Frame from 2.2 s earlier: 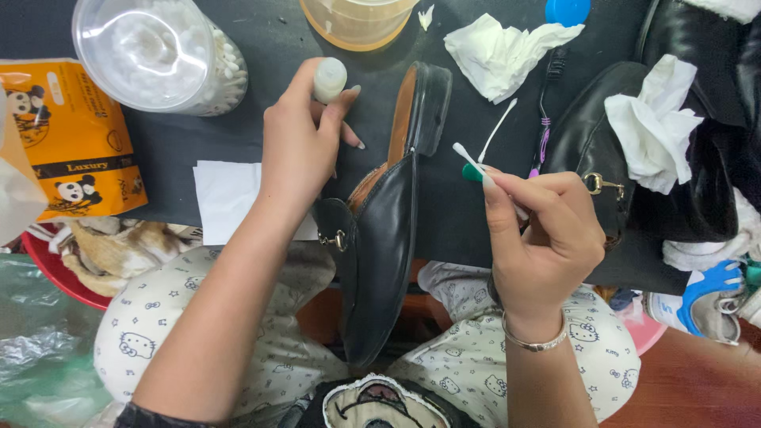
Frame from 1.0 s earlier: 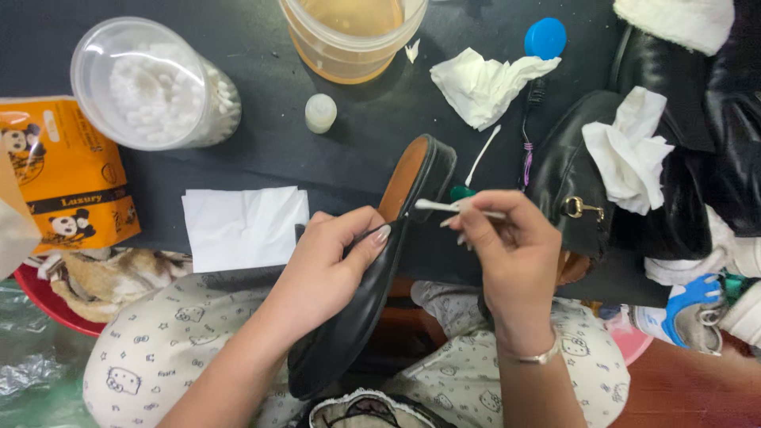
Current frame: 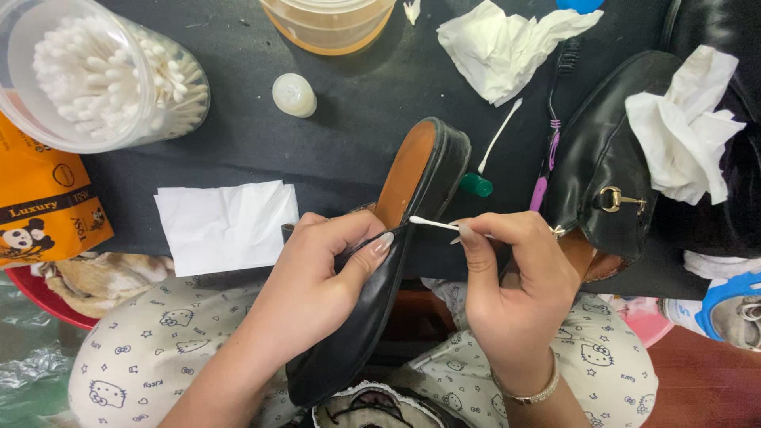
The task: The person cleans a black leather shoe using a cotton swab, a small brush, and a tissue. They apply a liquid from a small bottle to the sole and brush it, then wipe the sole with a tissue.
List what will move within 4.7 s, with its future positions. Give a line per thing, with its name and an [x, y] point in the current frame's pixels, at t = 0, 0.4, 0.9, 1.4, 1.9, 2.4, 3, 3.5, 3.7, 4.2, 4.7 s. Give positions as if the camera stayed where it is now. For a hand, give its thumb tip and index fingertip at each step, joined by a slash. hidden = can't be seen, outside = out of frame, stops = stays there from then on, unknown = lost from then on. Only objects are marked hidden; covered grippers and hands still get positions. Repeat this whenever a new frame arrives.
black leather mule with gold buckle: [380, 262] [382, 260] [381, 259] [380, 260] [383, 260] [384, 261] [403, 254] [500, 352] [498, 359] [497, 424] [414, 303]
white cotton swab: [458, 228] [457, 231] [460, 230] [454, 238] [459, 237] [478, 239] [596, 297] outside outside outside outside
left hand: [387, 247]/[387, 257] [388, 248]/[386, 256] [385, 248]/[383, 258] [386, 248]/[382, 256] [385, 248]/[383, 256] [389, 251]/[384, 259] [427, 298]/[411, 302] [438, 399]/[475, 376] [441, 390]/[477, 380] [398, 414]/[426, 404] [410, 327]/[407, 335]
right hand: [463, 223]/[474, 224] [462, 225]/[470, 229] [473, 222]/[474, 226] [455, 234]/[465, 240] [467, 232]/[461, 235] [485, 238]/[485, 240] [662, 206]/[636, 248] outside/[691, 339] [606, 399]/[694, 328] outside outside

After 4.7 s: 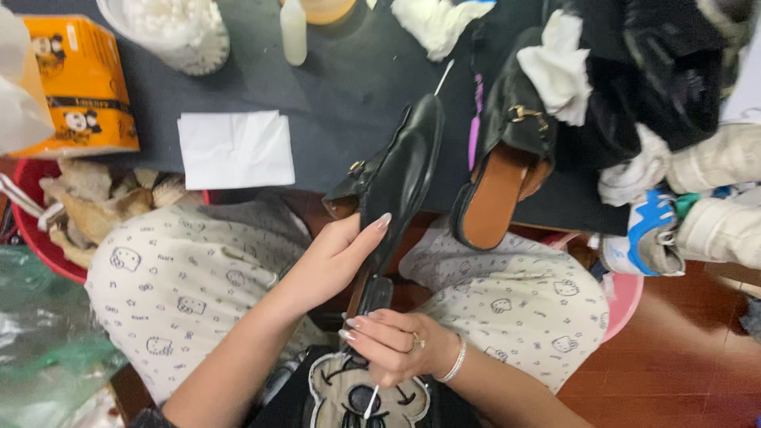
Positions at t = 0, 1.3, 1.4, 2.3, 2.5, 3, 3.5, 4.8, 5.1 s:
black leather mule with gold buckle: [386, 208] [365, 156] [363, 157] [367, 161] [367, 160] [367, 160] [372, 160] [370, 125] [374, 145]
white cotton swab: [375, 395] [457, 262] [449, 261] [423, 240] [424, 237] [422, 235] [424, 227] [430, 221] [539, 188]
left hand: [383, 224]/[382, 245] [378, 199]/[387, 194] [379, 199]/[385, 197] [383, 200]/[387, 186] [383, 199]/[386, 187] [383, 199]/[389, 190] [387, 194]/[392, 189] [384, 172]/[379, 207] [412, 185]/[390, 202]
right hand: [361, 346]/[372, 355] [452, 250]/[450, 238] [445, 248]/[443, 237] [433, 238]/[425, 225] [441, 236]/[429, 218] [430, 226]/[423, 219] [443, 235]/[426, 217] [449, 221]/[443, 218] [557, 189]/[545, 190]

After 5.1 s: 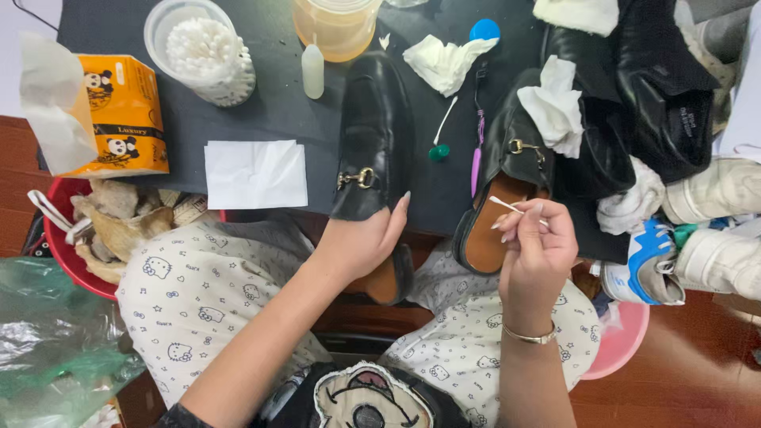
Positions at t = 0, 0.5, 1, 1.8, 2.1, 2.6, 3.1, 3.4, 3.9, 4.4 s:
black leather mule with gold buckle: [375, 172] [381, 148] [366, 149] [367, 166] [388, 159] [400, 160] [427, 175] [406, 168] [398, 153] [402, 153]
white cotton swab: [518, 210] [489, 198] [449, 199] stops
purple and black toothbrush: [480, 125] [480, 125] [480, 125] [484, 114] [529, 159] [527, 191] [495, 174] [467, 147] [455, 118] [475, 154]
left hand: [407, 206]/[388, 222] [398, 193]/[392, 186] [401, 182]/[400, 179] [360, 167]/[354, 143] [353, 153]/[359, 134] [386, 161]/[395, 162] [394, 177]/[401, 164] [342, 192]/[333, 141] [371, 212]/[338, 139] [384, 204]/[347, 138]
right hand: [531, 209]/[521, 210] [494, 199]/[487, 183] [462, 179]/[462, 157] [481, 137]/[500, 133] [540, 140]/[545, 139] [502, 188]/[497, 196] [416, 188]/[460, 166] [389, 165]/[452, 159] [370, 134]/[443, 138] [424, 162]/[462, 174]

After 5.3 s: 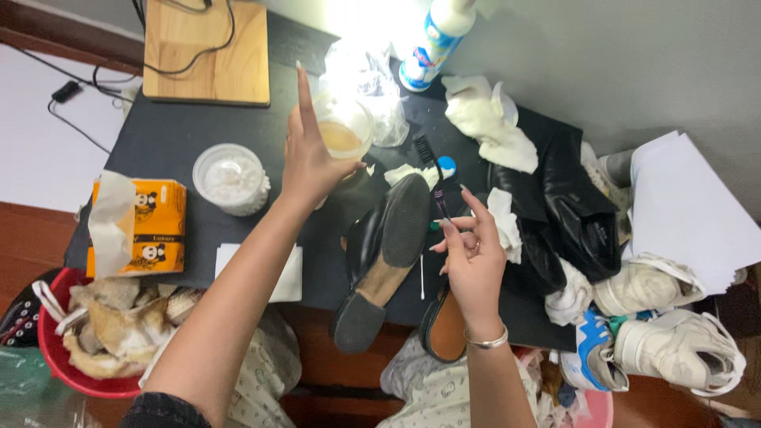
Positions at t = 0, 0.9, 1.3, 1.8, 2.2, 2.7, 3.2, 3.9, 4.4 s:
purple and black toothbrush: [439, 194] [395, 172] [417, 176] [434, 176] [424, 179] [461, 226] [424, 269] [433, 283] [444, 189]
clear plastic jar of amber liquid: [339, 133] [366, 148] [368, 132] [375, 130] [380, 133] [366, 122] [339, 116] [335, 127] [335, 127]
left hand: [362, 170]/[296, 74] [374, 187]/[371, 132] [369, 169]/[362, 98] [368, 169]/[373, 91] [375, 173]/[374, 97] [367, 157]/[352, 86] [350, 144]/[302, 71] [317, 137]/[268, 84] [324, 214]/[297, 172]
right hand: [444, 230]/[464, 196] [406, 194]/[408, 181] [441, 192]/[443, 187] [449, 204]/[454, 192] [443, 204]/[447, 194] [488, 246]/[486, 243] [416, 299]/[426, 277] [424, 301]/[432, 279] [437, 236]/[445, 222]

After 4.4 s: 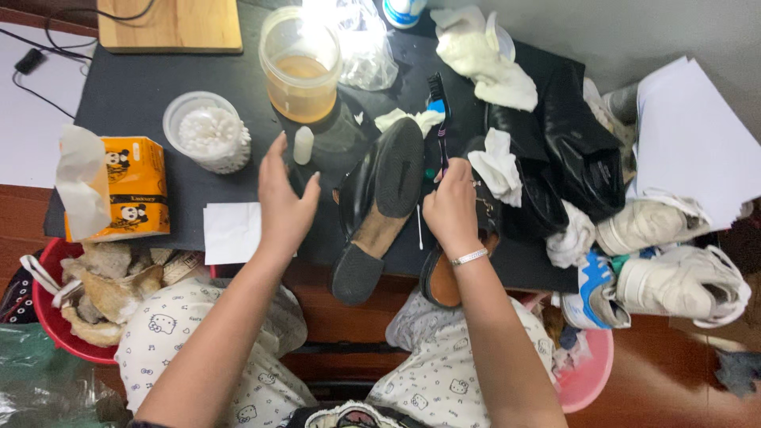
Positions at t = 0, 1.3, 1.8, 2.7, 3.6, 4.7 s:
small translucent bottle: [303, 145] [364, 187] [368, 196] [351, 205] [299, 136] [299, 143]
green bottle cap: [430, 174] [400, 187] [394, 199] [384, 202] [308, 117] [297, 125]
purple and black toothbrush: [442, 137] [446, 158] [426, 145] [414, 174] [446, 162] [442, 188]
left hand: [318, 175]/[283, 131] [344, 195]/[352, 172] [342, 205]/[353, 185] [324, 215]/[340, 198] [310, 144]/[299, 125] [335, 289]/[301, 229]
right hand: [439, 188]/[446, 172] [397, 194]/[427, 194] [397, 191]/[418, 196] [382, 205]/[401, 200] [431, 199]/[442, 216] [440, 225]/[434, 234]

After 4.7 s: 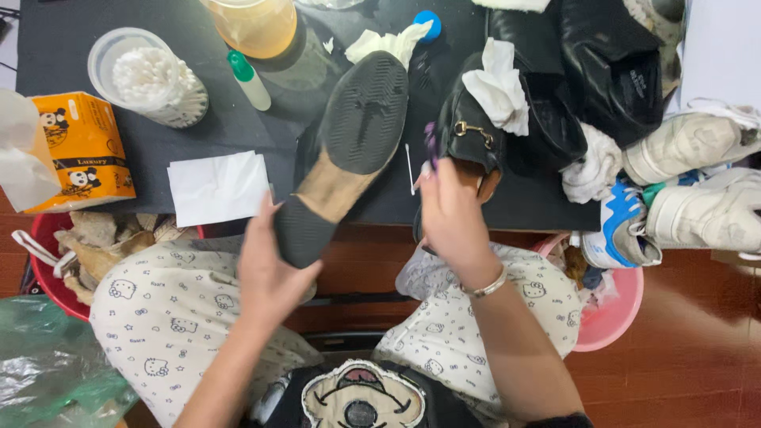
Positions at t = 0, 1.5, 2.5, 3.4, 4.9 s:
black leather mule with gold buckle: [341, 158] [279, 191] [255, 184] [252, 188] [200, 181]
purple and black toothbrush: [430, 133] [438, 40] [437, 19] [361, 192] [360, 188]
crumpled white tissue: [388, 43] [388, 43] [387, 46] [379, 73] [379, 73]
left hand: [317, 257]/[267, 194] [289, 288]/[238, 242] [293, 285]/[247, 239] [283, 282]/[246, 230] [287, 233]/[215, 172]
right hand: [429, 178]/[424, 188] [392, 75]/[410, 57] [406, 42]/[427, 40] [369, 195]/[386, 206] [361, 226]/[372, 236]

